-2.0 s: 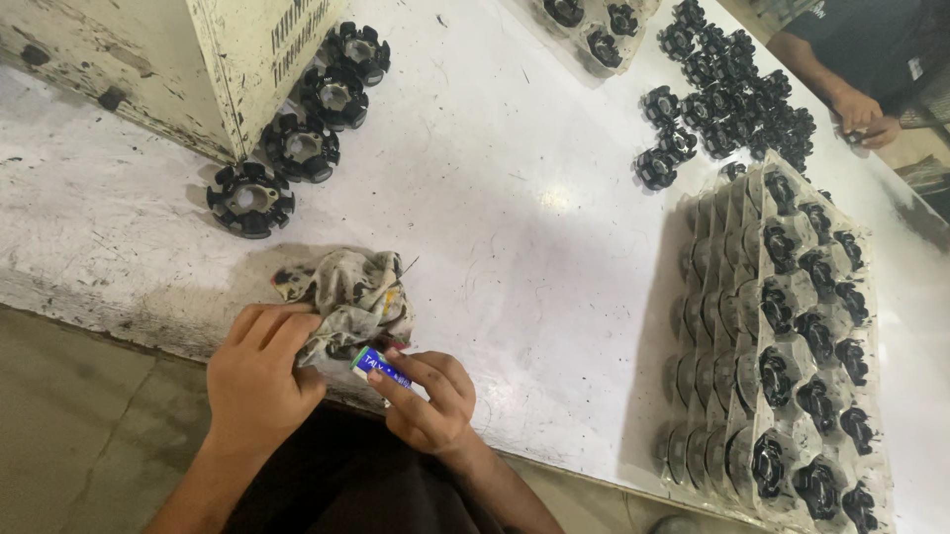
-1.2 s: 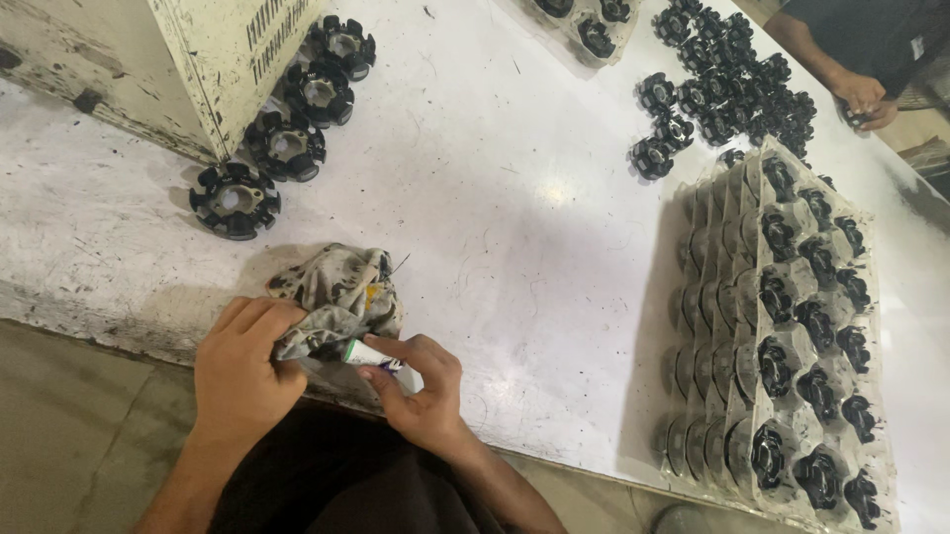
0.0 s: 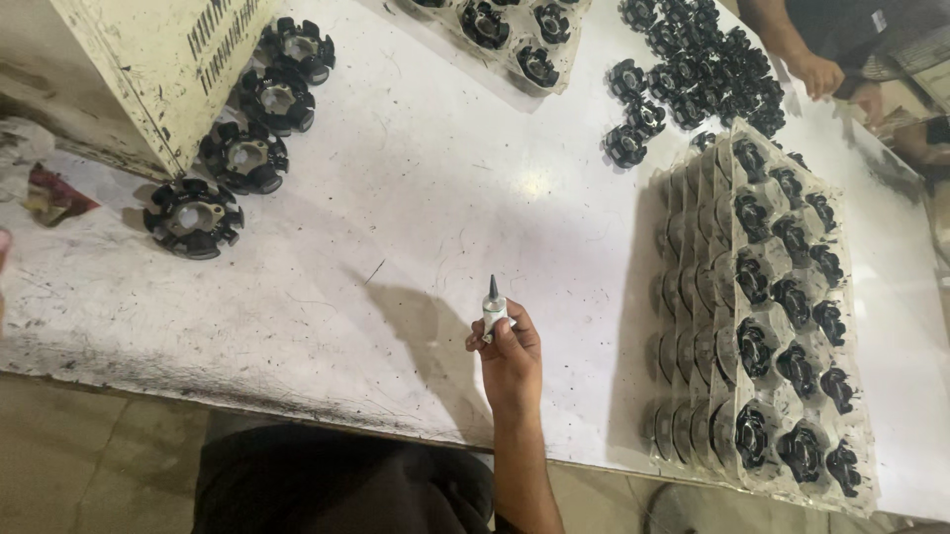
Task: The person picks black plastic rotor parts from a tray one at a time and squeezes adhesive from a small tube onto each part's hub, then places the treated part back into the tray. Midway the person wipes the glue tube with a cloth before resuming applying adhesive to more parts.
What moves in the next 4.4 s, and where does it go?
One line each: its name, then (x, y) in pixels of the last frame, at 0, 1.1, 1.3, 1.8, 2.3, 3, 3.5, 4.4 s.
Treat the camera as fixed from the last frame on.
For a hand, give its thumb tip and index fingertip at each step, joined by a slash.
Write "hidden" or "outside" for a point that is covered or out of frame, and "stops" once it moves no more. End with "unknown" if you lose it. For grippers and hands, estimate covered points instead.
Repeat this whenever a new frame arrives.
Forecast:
adhesive tube: (494, 310) (343, 355) (316, 329) (306, 325) (324, 314) (413, 368) (466, 356) (458, 348)
left hand: (106, 248)/(63, 192) (349, 356)/(360, 347) (327, 331)/(330, 317) (321, 325)/(321, 309) (345, 324)/(338, 296) (429, 384)/(433, 346) (438, 382)/(443, 337) (224, 262)/(134, 203)
right hand: (505, 321)/(496, 306) (385, 388)/(396, 369) (380, 392)/(385, 390) (359, 398)/(370, 395) (373, 394)/(380, 391) (411, 386)/(423, 368) (475, 369)/(470, 356) (469, 364)/(455, 357)

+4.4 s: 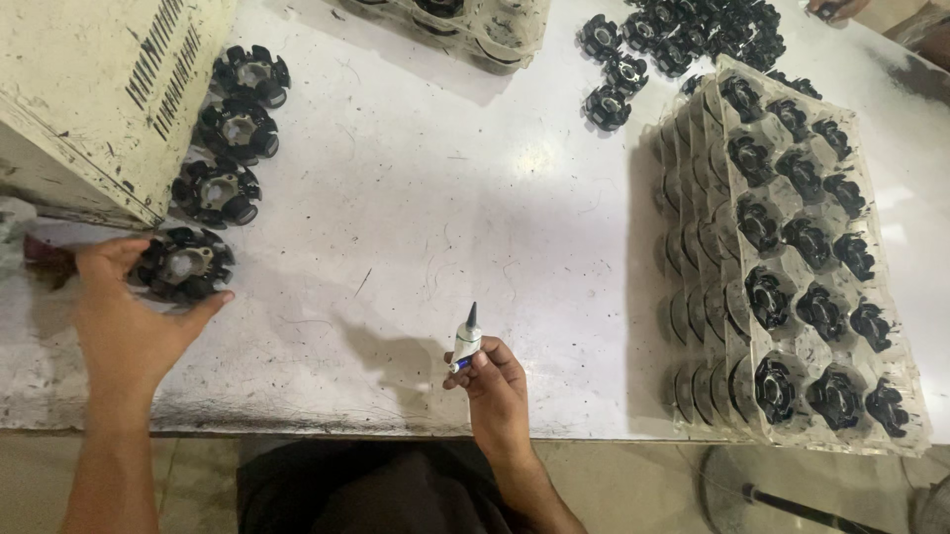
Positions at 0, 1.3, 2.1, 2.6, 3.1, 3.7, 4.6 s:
adhesive tube: (468, 341) (457, 401) (450, 404) (447, 403) (453, 374) (442, 367) (441, 375)
black rotor part: (184, 266) (371, 363) (374, 359) (375, 359) (274, 327) (170, 287) (158, 267)
left hand: (231, 294)/(137, 253) (404, 429)/(366, 313) (407, 427)/(369, 315) (406, 423)/(367, 316) (322, 363)/(248, 287) (224, 306)/(151, 284) (292, 310)/(232, 287)
right hand: (480, 356)/(466, 351) (465, 407)/(482, 401) (469, 404)/(476, 407) (462, 403)/(472, 409) (469, 378)/(474, 357) (463, 366)/(454, 350) (461, 374)/(454, 359)

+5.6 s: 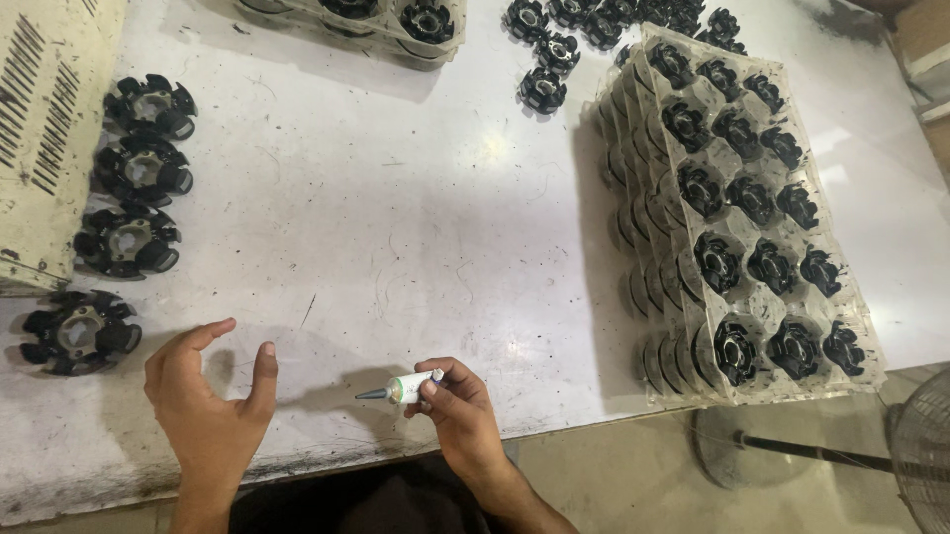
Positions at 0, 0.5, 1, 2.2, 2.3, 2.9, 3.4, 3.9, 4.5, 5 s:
adhesive tube: (410, 387) (409, 390) (406, 392) (506, 384) (519, 388) (530, 430) (513, 409) (516, 301) (502, 262) (503, 306)
clear plastic tray of rotors: (353, 22) (353, 22) (353, 22) (353, 22) (408, 107) (410, 235) (417, 216) stops
black rotor part: hidden hidden hidden (311, 147) (311, 147) (311, 147) (321, 388) (331, 286) (370, 199) (399, 258)
left hand: (270, 349)/(230, 330) (277, 350)/(237, 327) (280, 353)/(244, 333) (388, 278)/(382, 224) (386, 302)/(381, 253) (364, 423)/(394, 371) (345, 442)/(311, 400) (346, 332)/(324, 305) (337, 208)/(373, 155) (346, 284)/(404, 219)
right hand: (428, 383)/(420, 373) (429, 385)/(421, 374) (426, 387)/(419, 376) (527, 390)/(520, 366) (541, 395)/(531, 371) (553, 433)/(548, 407) (535, 411)/(529, 383) (535, 314)/(539, 288) (516, 275)/(534, 259) (512, 317)/(537, 314)

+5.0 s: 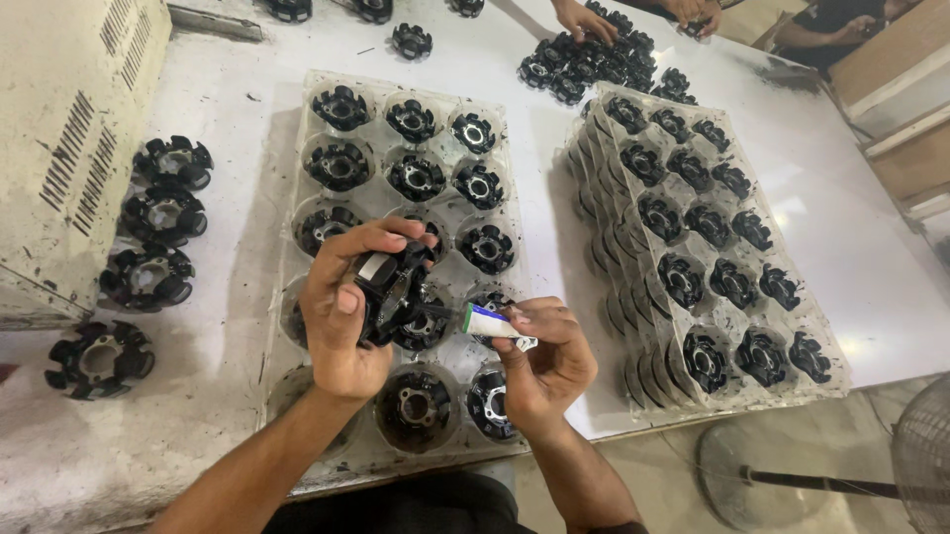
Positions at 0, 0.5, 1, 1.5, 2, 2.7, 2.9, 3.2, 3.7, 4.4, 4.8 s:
adhesive tube: (487, 323) (476, 333) (477, 336) (481, 341) (477, 350) (470, 356) (471, 356) (468, 357) (511, 416) (460, 438) (455, 377)
clear plastic tray of rotors: (408, 252) (408, 252) (408, 252) (408, 252) (408, 252) (408, 252) (408, 252) (408, 252) (408, 252) (408, 252) (398, 214)
black rotor part: (392, 288) (397, 294) (396, 296) (392, 298) (387, 306) (376, 316) (374, 317) (372, 316) (310, 358) (310, 373) (316, 318)
left hand: (344, 293)/(394, 242) (371, 294)/(403, 248) (365, 290)/(403, 248) (345, 287)/(390, 257) (324, 288)/(372, 253) (317, 300)/(368, 269) (315, 300)/(367, 272) (312, 300)/(365, 274) (255, 355)/(303, 326) (291, 464)/(288, 423) (306, 370)/(303, 342)
right hand: (496, 334)/(518, 328) (500, 341)/(505, 338) (507, 341)/(509, 340) (498, 346)/(512, 348) (492, 358)/(509, 356) (480, 365)/(503, 372) (481, 362)/(502, 370) (482, 365)/(498, 371) (523, 431)/(543, 421) (466, 454)/(475, 457) (464, 387)/(470, 390)

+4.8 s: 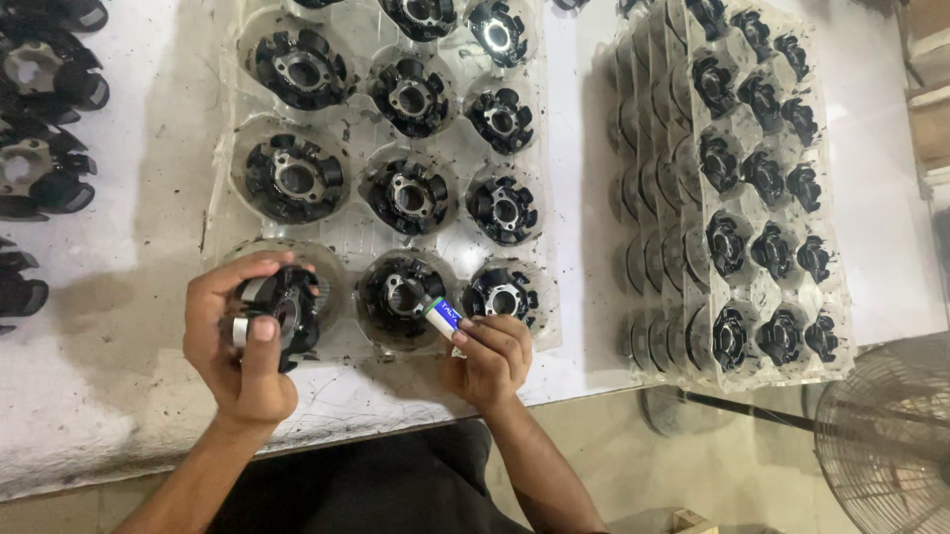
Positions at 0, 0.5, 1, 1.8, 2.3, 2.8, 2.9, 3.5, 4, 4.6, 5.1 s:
adhesive tube: (444, 319) (534, 345) (520, 251) (461, 261) (459, 282) (462, 283) (462, 283) (467, 295) (459, 297) (489, 295) (495, 272)
black rotor part: (279, 311) (241, 381) stops
black rotor part: (292, 179) (292, 179) (320, 215) hidden hidden hidden hidden (376, 297) (369, 291) (300, 150) (291, 191)
left hand: (268, 315)/(263, 274) (295, 245)/(292, 231) (328, 229)/(298, 199) (332, 176)/(382, 141) (352, 208)/(401, 167) (338, 196)/(392, 159) (330, 191)/(385, 156) (276, 208)/(341, 173) (271, 202)/(338, 173) (259, 72)/(290, 82) (415, 230)/(391, 186)
right hand: (453, 329)/(460, 337) (545, 359)/(567, 358) (543, 266)/(552, 237) (475, 276)/(492, 278) (482, 290)/(492, 298) (481, 292)/(495, 303) (478, 291)/(494, 302) (468, 299)/(501, 320) (468, 300)/(492, 320) (489, 308)/(519, 308) (508, 290)/(532, 280)

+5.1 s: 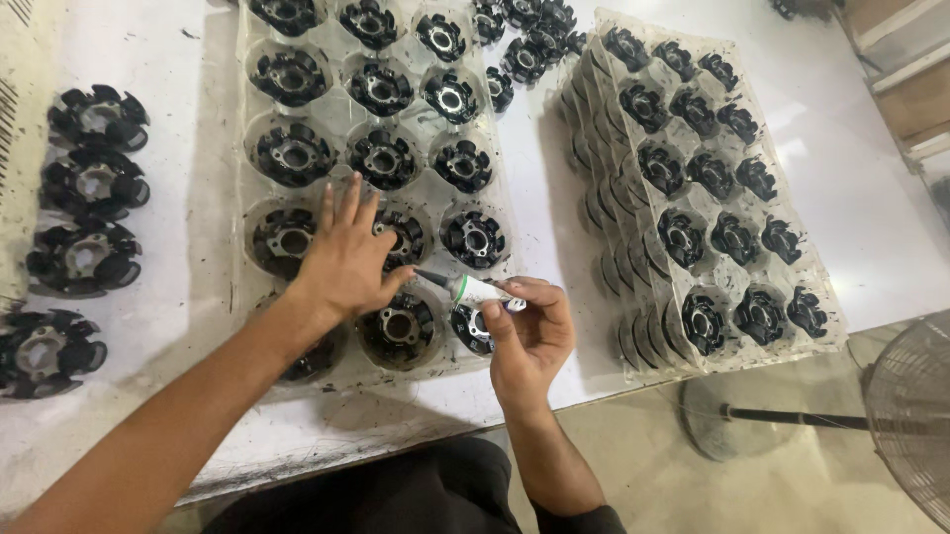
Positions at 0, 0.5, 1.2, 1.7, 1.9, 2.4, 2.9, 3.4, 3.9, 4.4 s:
adhesive tube: (478, 292) (498, 298) (462, 346) (459, 348) (459, 347) (464, 343) (469, 341) (470, 345) (467, 347) (493, 328)
black rotor part: (393, 237) (385, 279) (369, 296) (374, 293) (367, 291) (358, 288) (363, 287) (374, 297) (376, 298) (383, 219)
left hand: (410, 271)/(385, 237) (381, 327)/(342, 227) (356, 294)/(386, 251) (367, 288)/(399, 253) (362, 286)/(394, 252) (342, 271)/(379, 237) (313, 275)/(357, 237) (321, 281)/(367, 254) (320, 275)/(370, 258) (358, 177)/(377, 174)
right hand: (493, 307)/(513, 295) (504, 315)/(531, 306) (469, 353)/(490, 370) (467, 352)/(487, 372) (472, 352)/(487, 371) (478, 349)/(491, 365) (476, 349)/(496, 360) (479, 350)/(497, 364) (472, 352)/(493, 366) (501, 342)/(529, 346)

